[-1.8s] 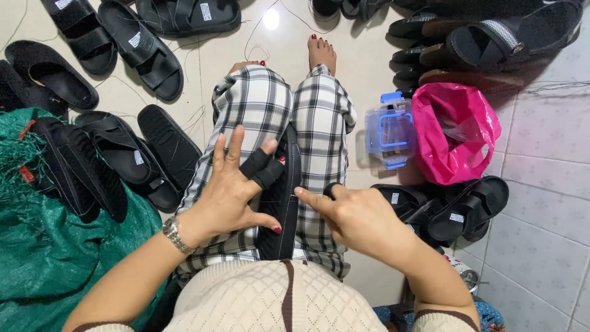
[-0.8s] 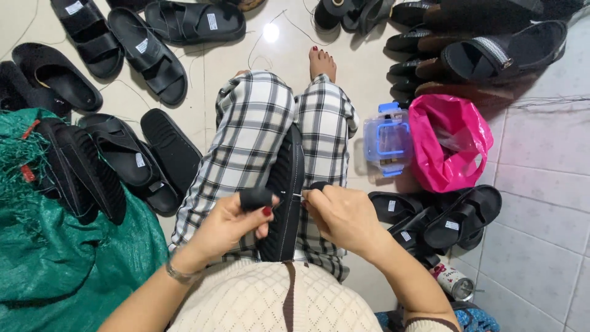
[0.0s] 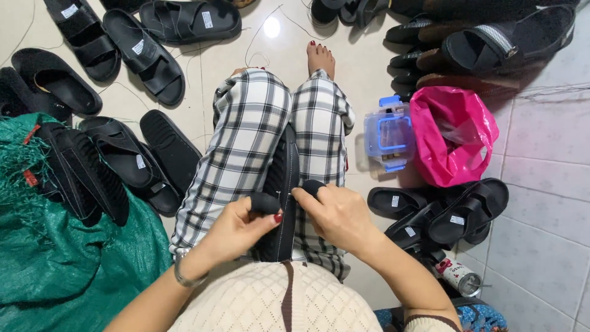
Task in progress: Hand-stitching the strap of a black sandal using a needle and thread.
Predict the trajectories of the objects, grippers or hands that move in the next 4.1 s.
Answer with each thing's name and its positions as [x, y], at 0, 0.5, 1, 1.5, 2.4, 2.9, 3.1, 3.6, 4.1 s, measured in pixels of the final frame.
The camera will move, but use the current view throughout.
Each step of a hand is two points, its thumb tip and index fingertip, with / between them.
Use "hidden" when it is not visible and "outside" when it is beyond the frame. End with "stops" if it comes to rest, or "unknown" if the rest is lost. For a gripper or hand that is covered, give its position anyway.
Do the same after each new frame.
wooden-handled stitching awl: [304, 196] [330, 210] [315, 217] [391, 195] [330, 181] [322, 192] stops
thin stitching thread: [280, 197] [272, 195] [293, 196] [287, 196] [293, 192] [276, 196] [287, 196] stops
left hand: [285, 218]/[285, 205] [272, 225]/[249, 176] [275, 220]/[264, 183] [202, 170]/[190, 165] [261, 237]/[244, 244] [265, 217]/[260, 141] [273, 224]/[277, 149] [279, 226]/[282, 156] [281, 226]/[283, 154]
right hand: [310, 202]/[297, 192] [314, 216]/[312, 197] [324, 212]/[311, 203] [378, 183]/[374, 168] [310, 177]/[310, 184] [320, 205]/[299, 185] [322, 201]/[299, 184] [332, 204]/[300, 185] [324, 208]/[299, 185]

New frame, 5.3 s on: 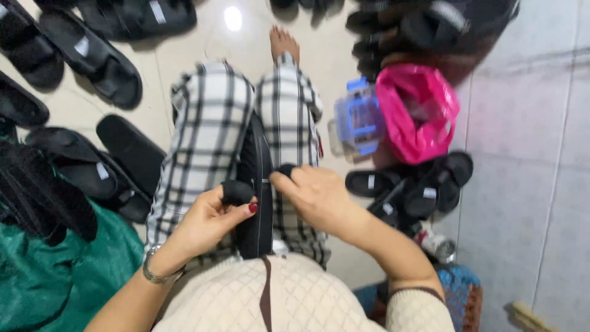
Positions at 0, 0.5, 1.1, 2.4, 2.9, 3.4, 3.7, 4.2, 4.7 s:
black sandal: [256, 186] [256, 186] [256, 186] [256, 186] [253, 162] [251, 164] [251, 164] [256, 160] [255, 159]
wooden-handled stitching awl: [275, 183] [333, 204] [304, 178] [322, 150] [263, 158] [384, 174] [375, 164] [300, 165] [300, 165]
thin stitching thread: [254, 188] [270, 180] [254, 180] [278, 172] [270, 168] [260, 164] [260, 171] [263, 163] [263, 163]
left hand: [253, 209]/[255, 196] [240, 201]/[216, 163] [248, 196]/[240, 177] [236, 226]/[219, 244] [268, 225]/[239, 206] [138, 201]/[135, 192] [156, 159]/[134, 173] [252, 197]/[251, 114] [254, 199]/[254, 118]
right hand: [289, 188]/[275, 179] [313, 217]/[306, 179] [302, 184]/[292, 179] [308, 134]/[304, 144] [246, 154]/[256, 102] [409, 141]/[412, 137] [370, 160]/[365, 138] [299, 175]/[276, 158] [299, 176]/[275, 159]

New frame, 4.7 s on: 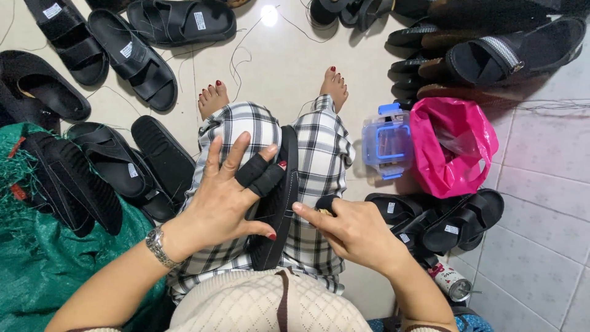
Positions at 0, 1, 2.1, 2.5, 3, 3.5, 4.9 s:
black sandal: [277, 199] [278, 212] stops
wooden-handled stitching awl: [322, 213] [307, 219] [334, 238] [328, 229] [331, 225] [467, 230] [324, 232]
thin stitching thread: [286, 211] [275, 222] [283, 215] [287, 216] [287, 214] [348, 211] [274, 217]
left hand: [272, 238]/[282, 164] [259, 231]/[251, 223] [269, 237]/[253, 195] [274, 232]/[268, 202] [265, 227]/[263, 206] [157, 184]/[134, 213] [183, 180]/[158, 144]
right hand: [320, 222]/[297, 206] [316, 228]/[310, 215] [315, 237]/[317, 222] [332, 221]/[320, 222] [326, 223]/[323, 217] [465, 203]/[465, 198] [324, 232]/[308, 213]

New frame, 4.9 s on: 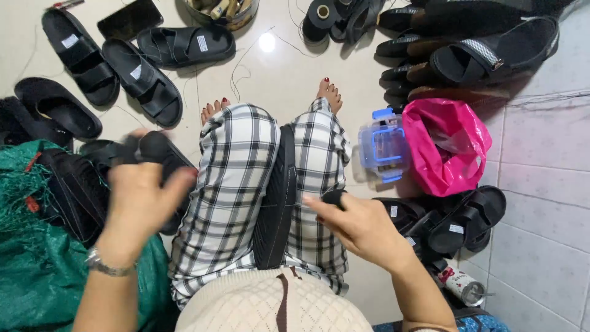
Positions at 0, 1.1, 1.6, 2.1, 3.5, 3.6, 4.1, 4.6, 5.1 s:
wooden-handled stitching awl: [324, 217] [312, 202] [308, 206] [310, 208] [437, 208] [346, 203] [351, 193] [311, 192] [288, 201]
thin stitching thread: [277, 206] [285, 199] [277, 209] [281, 204] [281, 200] [275, 196] [299, 201] [292, 202] [285, 202]
left hand: [191, 172]/[169, 138] [283, 222]/[283, 161] [268, 218]/[248, 210] [285, 226]/[265, 218] [176, 179]/[159, 161] [250, 208]/[245, 204] [279, 211]/[245, 219] [269, 236]/[250, 247] [280, 246]/[263, 233]
right hand: [325, 217]/[308, 198] [321, 220]/[297, 195] [312, 212]/[319, 209] [311, 213]/[297, 205] [433, 190]/[425, 169] [336, 202]/[326, 184] [331, 194]/[329, 201] [286, 184]/[314, 143] [273, 193]/[287, 150]

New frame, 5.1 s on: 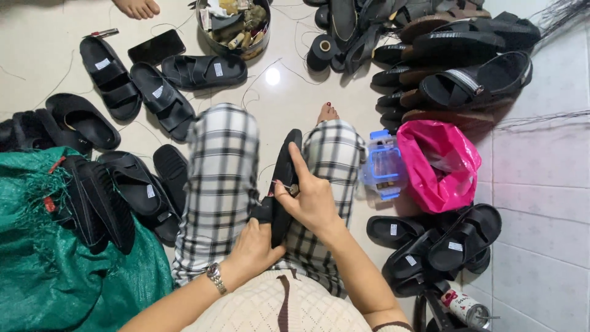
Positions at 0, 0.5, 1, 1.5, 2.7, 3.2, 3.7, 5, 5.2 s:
wooden-handled stitching awl: [292, 189] [341, 208] [325, 194] [322, 194] [306, 197] [311, 197] [329, 199] stops
thin stitching thread: [288, 195] [283, 197] [285, 194] [285, 194] [286, 197] [273, 193] hidden [262, 192] [262, 192]
left hand: [282, 246]/[266, 234] [177, 167]/[158, 166] [281, 216]/[286, 154] [287, 211]/[283, 164] [280, 205]/[279, 195] [253, 200]/[236, 182] [304, 276]/[290, 198] [297, 322]/[271, 298] [284, 323]/[272, 310]
right hand: [279, 185]/[292, 145] [336, 211]/[325, 190] [321, 200]/[302, 184] [325, 206]/[302, 185] [310, 201]/[306, 196] [322, 198]/[304, 193] [289, 225]/[289, 217] [303, 296]/[310, 288] [300, 293]/[304, 282]

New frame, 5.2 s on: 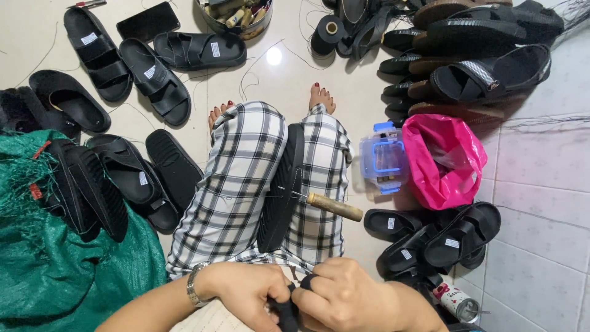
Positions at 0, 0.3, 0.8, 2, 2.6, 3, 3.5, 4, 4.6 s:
wooden-handled stitching awl: [331, 206] [331, 206] [331, 206] [308, 197] [358, 232] [330, 212] [317, 217] [327, 217] [345, 190]
thin stitching thread: [258, 196] [258, 196] [258, 196] [276, 192] [303, 198] [295, 197] [287, 195] [297, 191] [300, 195]
left hand: [278, 330]/[265, 317] [285, 329]/[299, 315] [285, 263]/[299, 216] [269, 205]/[268, 196] [284, 212]/[273, 184] [292, 212]/[278, 178] [260, 208]/[262, 194] [273, 204]/[257, 209] [272, 215]/[238, 225]
right hand: [296, 306]/[300, 293] [301, 272]/[301, 265] [279, 251]/[280, 249] [307, 195]/[306, 196] [356, 234]/[337, 207] [311, 205]/[315, 190] [311, 204]/[308, 199] [315, 214]/[305, 189] [327, 188]/[326, 193]

